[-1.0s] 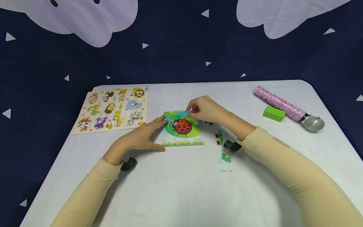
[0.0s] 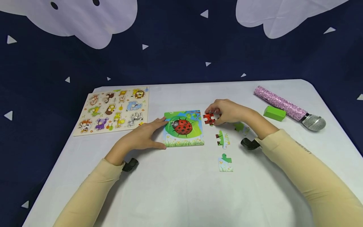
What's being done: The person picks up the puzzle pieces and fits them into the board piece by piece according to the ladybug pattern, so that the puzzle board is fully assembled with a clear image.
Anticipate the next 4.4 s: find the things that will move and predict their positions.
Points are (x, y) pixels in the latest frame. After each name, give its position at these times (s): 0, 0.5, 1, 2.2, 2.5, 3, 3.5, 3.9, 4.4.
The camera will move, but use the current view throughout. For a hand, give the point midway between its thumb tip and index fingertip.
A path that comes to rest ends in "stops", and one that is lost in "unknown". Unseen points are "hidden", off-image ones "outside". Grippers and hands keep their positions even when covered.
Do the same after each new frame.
red spotted puzzle piece: (209, 119) (209, 119) (205, 118) (183, 126) stops
right hand: (211, 119) (210, 120) (207, 118) (185, 127) (184, 128) (183, 129) (197, 113) (211, 110) (226, 119)

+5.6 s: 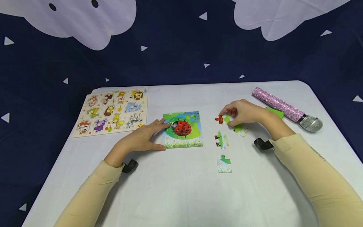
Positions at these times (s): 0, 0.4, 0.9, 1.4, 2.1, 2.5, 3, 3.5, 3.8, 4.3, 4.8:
red and green puzzle piece: (223, 119) (223, 119) (221, 118) (213, 118) (198, 125) stops
right hand: (226, 122) (226, 122) (224, 121) (217, 119) (200, 126) (197, 129) stops

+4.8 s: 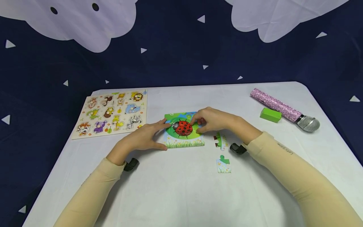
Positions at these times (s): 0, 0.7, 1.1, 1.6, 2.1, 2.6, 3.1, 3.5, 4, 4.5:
blue and green corner puzzle piece: (223, 165) (223, 165) (223, 165) (223, 165) (223, 165) (223, 164) (223, 164) (218, 162) (204, 150) (190, 143)
right hand: (195, 130) (218, 123) (228, 125) (229, 146) (224, 166) (223, 166) (224, 165) (219, 162) (205, 150) (190, 143)

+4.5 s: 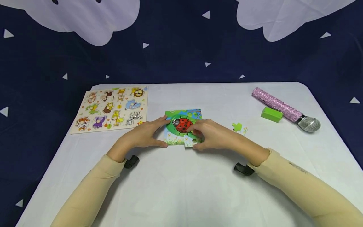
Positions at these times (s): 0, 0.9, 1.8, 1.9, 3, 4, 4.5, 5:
blue and green corner puzzle piece: (191, 140) (175, 135) stops
right hand: (191, 140) (176, 137) (174, 139) (174, 139) (177, 134) (212, 132) (223, 140) (222, 140)

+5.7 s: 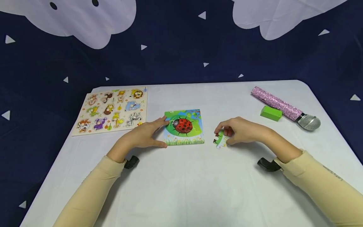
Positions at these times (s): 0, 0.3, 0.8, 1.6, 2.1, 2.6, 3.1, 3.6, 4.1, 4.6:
green edge puzzle piece with ladybug legs: (220, 140) (218, 140) (216, 139) (217, 139) (212, 136) (204, 135) (197, 134) (191, 134) (185, 135) (183, 136)
right hand: (223, 140) (220, 140) (220, 141) (219, 141) (214, 138) (206, 137) (199, 135) (194, 136) (187, 137) (185, 138)

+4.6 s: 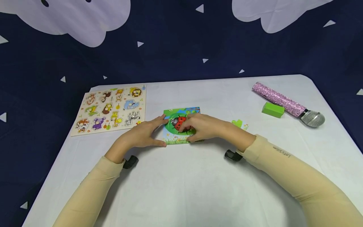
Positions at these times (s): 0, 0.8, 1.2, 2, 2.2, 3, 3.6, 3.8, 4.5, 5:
right hand: (184, 137) (183, 138) (183, 137) (194, 128) (201, 124) (225, 118) (240, 127) (241, 128) (238, 129) (236, 129)

